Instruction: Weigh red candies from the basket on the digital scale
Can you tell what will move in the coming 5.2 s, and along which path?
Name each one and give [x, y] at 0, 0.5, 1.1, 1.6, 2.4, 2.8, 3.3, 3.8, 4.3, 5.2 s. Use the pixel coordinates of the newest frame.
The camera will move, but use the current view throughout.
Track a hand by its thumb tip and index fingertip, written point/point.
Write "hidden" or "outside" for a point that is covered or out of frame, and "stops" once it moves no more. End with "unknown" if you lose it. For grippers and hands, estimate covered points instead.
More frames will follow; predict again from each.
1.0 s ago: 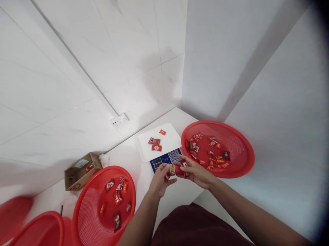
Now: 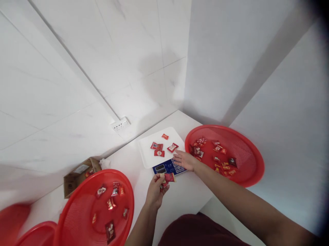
red and gold candy packet: [170, 177] [182, 174] [187, 188] [186, 183] [186, 177] [174, 150] stops
small red candy: hidden [170, 186] [177, 194] [180, 193] [169, 155] stops
left hand: [165, 175]/[163, 177] [171, 178]/[170, 175] [185, 196]/[179, 192] [181, 192]/[181, 200] [179, 198]/[174, 188] [179, 197]/[174, 187] [188, 205]/[183, 198] [188, 204]/[186, 209] [181, 197]/[182, 201] [184, 202]/[182, 202]
right hand: [174, 151]/[173, 152] [182, 178]/[182, 178] [182, 195]/[185, 196] [180, 187]/[182, 190] [185, 177]/[186, 178] [178, 161]/[177, 159] [184, 201]/[186, 202] [186, 201]/[188, 202] [184, 188]/[186, 190] [204, 195]/[198, 189]

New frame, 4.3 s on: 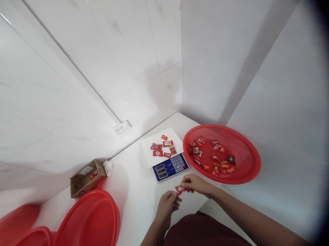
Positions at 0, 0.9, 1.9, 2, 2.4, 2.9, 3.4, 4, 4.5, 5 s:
red plastic mesh basket: [90, 222] [90, 222] [90, 222] [90, 222] [90, 222] [90, 222] [90, 222] [90, 222] [90, 222] [106, 209]
red and gold candy packet: [173, 149] [173, 149] [173, 149] [173, 149] [173, 149] [173, 149] [173, 149] [173, 151] [174, 152] [162, 162]
small red candy: [167, 155] [167, 155] [167, 155] [167, 155] [167, 155] [167, 155] [167, 155] [167, 155] [172, 153] [163, 161]
red candy packet with dark print: [155, 146] [155, 146] [155, 146] [155, 146] [151, 147] [146, 149] [142, 160] [133, 182] stops
red candy packet with round logo: [158, 153] [158, 153] [158, 153] [158, 153] [153, 152] [147, 151] [119, 196] [137, 198] [135, 192] [117, 187]
left hand: [177, 192]/[179, 196] [180, 197]/[179, 198] [160, 159]/[157, 151] [162, 158]/[158, 146] [159, 153]/[159, 144] [147, 154]/[146, 149] [114, 200]/[111, 197] [131, 199]/[129, 188] [133, 199]/[136, 194] unknown
right hand: [180, 183]/[182, 186] [201, 191]/[196, 186] [189, 186]/[185, 182] [189, 186]/[185, 181] [191, 190]/[187, 186] [189, 192]/[185, 187] [169, 157]/[166, 152] [170, 153]/[167, 151] [170, 153]/[170, 151] [159, 162]/[160, 161]

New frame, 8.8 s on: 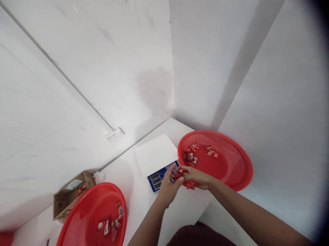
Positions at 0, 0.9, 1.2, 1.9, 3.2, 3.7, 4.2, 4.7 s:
handful of red wrapped candies: [184, 178] [168, 177] [168, 177] [170, 179] [172, 178] [174, 180] [176, 177] [179, 176]
small red and gold candy: hidden hidden hidden hidden hidden hidden [161, 169] [159, 155]
left hand: [181, 178]/[176, 166] [157, 166]/[161, 166] [157, 166]/[161, 166] [159, 167]/[164, 167] [163, 170]/[165, 170] [165, 173]/[165, 171] [163, 173]/[157, 163] [147, 156]/[143, 154]
right hand: [180, 180]/[176, 173] [167, 176]/[167, 170] [168, 176]/[169, 171] [171, 179]/[164, 169] [166, 173]/[168, 175] [167, 175]/[168, 175] [169, 169]/[168, 168] [173, 169]/[172, 168]

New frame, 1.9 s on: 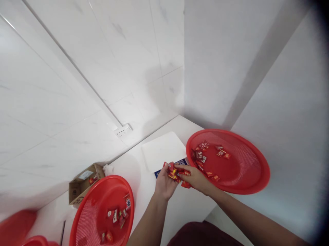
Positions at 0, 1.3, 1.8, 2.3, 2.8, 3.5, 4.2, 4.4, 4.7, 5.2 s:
handful of red wrapped candies: [178, 176] [181, 175] [183, 177] [185, 174] [188, 173] [181, 172] [178, 170] [183, 172] [183, 172] [179, 172]
small red and gold candy: hidden hidden hidden [171, 165] [168, 151] stops
dark red wrapped candy: hidden hidden hidden hidden hidden hidden [172, 162] [164, 159] [161, 156] [169, 155]
left hand: [168, 164]/[172, 164] [173, 166]/[174, 167] [174, 169]/[174, 168] [171, 170]/[165, 160] [155, 152]/[151, 150] [174, 165]/[173, 165] [170, 166]/[165, 165] [162, 161]/[158, 162] [158, 157]/[156, 158] [172, 164]/[172, 160]
right hand: [180, 176]/[173, 165] [175, 169]/[177, 172] [176, 171]/[177, 171] [178, 166]/[177, 165] [182, 166]/[181, 165] [177, 162]/[176, 158] [176, 163]/[176, 163] [178, 164]/[178, 164] [179, 164]/[179, 164] [173, 163]/[173, 161]

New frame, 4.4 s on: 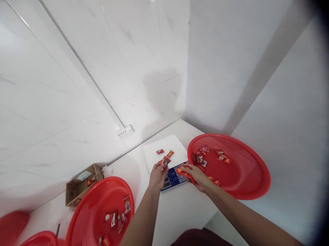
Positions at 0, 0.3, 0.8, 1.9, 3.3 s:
handful of red wrapped candies: [186, 175] [186, 175] [182, 174] [164, 160] [152, 165]
small orange-red candy: hidden hidden hidden [169, 159] [167, 144]
left hand: [164, 163]/[161, 164] [161, 159]/[158, 161] [175, 166]/[174, 163] [162, 157]/[160, 155] [150, 162]/[153, 161]
right hand: [180, 167]/[180, 166] [181, 167]/[182, 167] [176, 165]/[176, 164] [169, 156]/[168, 154] unknown

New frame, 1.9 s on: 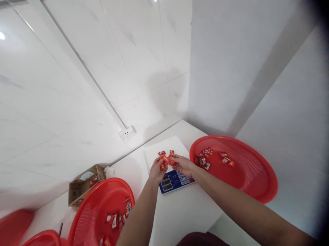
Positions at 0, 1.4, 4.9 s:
handful of red wrapped candies: [166, 162] [154, 167] [166, 175]
small orange-red candy: [171, 161] [169, 146] [169, 146]
left hand: [163, 159]/[161, 157] [152, 163]/[155, 163] [162, 164]/[164, 163]

